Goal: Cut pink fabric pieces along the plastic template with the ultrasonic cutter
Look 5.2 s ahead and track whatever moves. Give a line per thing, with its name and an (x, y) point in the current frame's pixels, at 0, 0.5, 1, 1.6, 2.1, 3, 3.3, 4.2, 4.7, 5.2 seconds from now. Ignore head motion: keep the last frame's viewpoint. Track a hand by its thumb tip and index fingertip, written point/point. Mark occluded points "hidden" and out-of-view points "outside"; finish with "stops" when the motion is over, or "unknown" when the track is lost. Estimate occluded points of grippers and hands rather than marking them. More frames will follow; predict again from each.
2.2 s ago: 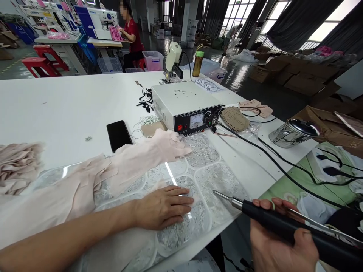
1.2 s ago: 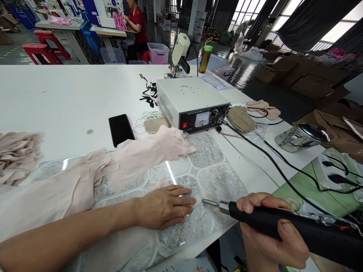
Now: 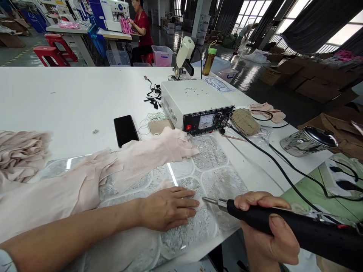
black handheld ultrasonic cutter: (287, 224) (300, 239) (292, 232) (280, 230) (284, 231) (273, 225) (277, 224) (293, 229) (286, 228) (292, 228)
single thin pink fabric piece: (134, 239) (134, 239) (132, 241) (131, 243) (132, 242) (129, 248) (131, 246) (132, 241) stops
left hand: (188, 225)/(195, 217) (189, 225)/(196, 216) (184, 227)/(192, 216) (181, 227)/(190, 215) (182, 227)/(190, 215) (182, 226)/(188, 211) (182, 226)/(190, 212) (183, 217)/(189, 211) (181, 218)/(189, 210) (180, 217)/(191, 208)
right hand: (273, 215)/(263, 206) (280, 225)/(270, 212) (273, 219)/(265, 209) (270, 225)/(258, 210) (273, 223)/(261, 210) (269, 220)/(261, 209) (269, 219)/(260, 207) (274, 218)/(261, 204) stops

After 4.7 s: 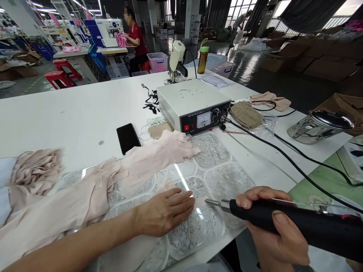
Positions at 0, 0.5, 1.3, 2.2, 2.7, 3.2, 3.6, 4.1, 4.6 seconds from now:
black handheld ultrasonic cutter: (289, 221) (295, 221) (301, 221) (295, 219) (294, 219) (296, 222) (291, 219) (278, 215) (277, 216)
right hand: (275, 210)/(262, 197) (275, 209)/(261, 197) (276, 207)/(264, 197) (276, 209)/(264, 196) (276, 209)/(263, 196) (291, 215)/(277, 200) (280, 213)/(268, 198) (264, 208)/(254, 196) (259, 205)/(250, 200)

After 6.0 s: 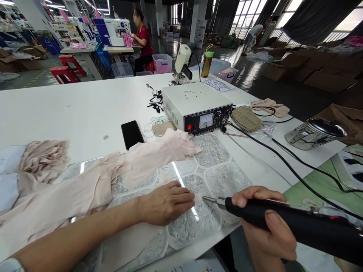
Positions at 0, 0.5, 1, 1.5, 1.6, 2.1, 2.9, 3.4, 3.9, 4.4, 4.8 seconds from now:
black handheld ultrasonic cutter: (287, 218) (298, 218) (304, 216) (291, 211) (292, 211) (296, 206) (294, 202) (291, 202) (283, 201) (275, 202) (269, 203)
single thin pink fabric piece: (141, 233) (143, 231) (146, 225) (146, 220) (147, 219) (150, 210) (151, 207) (151, 206) (149, 209) (150, 212) (150, 213)
left hand: (187, 211)/(197, 206) (189, 208)/(198, 203) (186, 205)/(194, 203) (189, 200)/(186, 202) (189, 201)/(187, 202) (186, 201)/(199, 202) (186, 199)/(199, 199) (185, 199)/(193, 200) (185, 202)/(185, 203) stops
right hand: (269, 210)/(261, 200) (268, 203)/(263, 194) (272, 201)/(264, 191) (272, 201)/(263, 190) (272, 200)/(264, 190) (273, 195)/(264, 185) (274, 191)/(264, 183) (274, 193)/(263, 182) (272, 194)/(262, 182) (272, 200)/(257, 186) (262, 199)/(250, 189)

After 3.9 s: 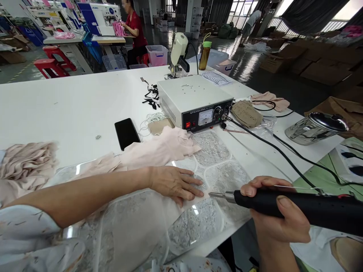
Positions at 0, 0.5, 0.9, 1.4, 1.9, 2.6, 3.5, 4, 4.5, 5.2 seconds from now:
black handheld ultrasonic cutter: (292, 206) (284, 209) (277, 210) (266, 214) (256, 215) (267, 213) (270, 208) (275, 206) stops
single thin pink fabric piece: (147, 215) (148, 218) (148, 219) (148, 220) (148, 222) (144, 225) (145, 224) stops
left hand: (184, 205)/(185, 205) (183, 204)/(183, 205) (184, 205)/(182, 207) (185, 206)/(183, 207) (183, 209)/(184, 208) (185, 209)/(183, 218) (190, 211)/(178, 208) (185, 209)/(189, 211) (185, 207)/(195, 212) (185, 208)/(179, 208)
right hand: (278, 199)/(267, 185) (280, 206)/(263, 191) (270, 206)/(255, 193) (267, 215)/(252, 200) (260, 215)/(246, 201) (271, 212)/(257, 197) (273, 205)/(260, 192) (276, 205)/(262, 189) (275, 205)/(264, 190) (274, 203)/(260, 188)

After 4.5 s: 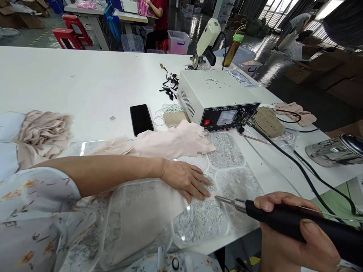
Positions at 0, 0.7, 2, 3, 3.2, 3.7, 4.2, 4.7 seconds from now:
black handheld ultrasonic cutter: (298, 222) (302, 223) (279, 229) (271, 234) (286, 241) outside (329, 261) (304, 230)
single thin pink fabric piece: (153, 209) (154, 209) (151, 210) (153, 209) (152, 211) (166, 256) (190, 227) (186, 229)
left hand: (193, 202)/(202, 210) (193, 204)/(188, 203) (193, 205)/(190, 204) (189, 203)/(188, 203) (190, 202)/(189, 202) (194, 264)/(203, 246) (178, 235)/(194, 215) (178, 216)/(190, 211)
right hand: (303, 223)/(290, 205) (303, 221)/(288, 202) (274, 229)/(260, 213) (262, 229)/(249, 215) (287, 242)/(267, 220) outside/(347, 264) (302, 241)/(291, 226) (282, 213)/(272, 203)

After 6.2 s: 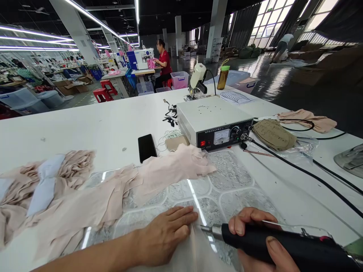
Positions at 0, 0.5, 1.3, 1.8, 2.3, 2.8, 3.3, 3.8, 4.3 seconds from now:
black handheld ultrasonic cutter: (281, 246) (275, 241) (267, 236) (262, 233) (291, 249) (307, 255) (308, 257) (309, 258) (289, 245)
left hand: (179, 237)/(186, 240) (180, 239)/(187, 240) (180, 238)/(186, 239) (181, 238)/(187, 239) (179, 237)/(188, 240) (182, 236)/(203, 223) (184, 239)/(205, 227) (185, 239)/(204, 229) (188, 242)/(203, 230)
right hand: (272, 235)/(256, 223) (271, 230)/(263, 219) (261, 226)/(254, 220) (255, 223)/(249, 217) (281, 237)/(270, 227) (287, 242)/(271, 230) (291, 245)/(272, 233) (292, 242)/(278, 232) (272, 232)/(262, 222)

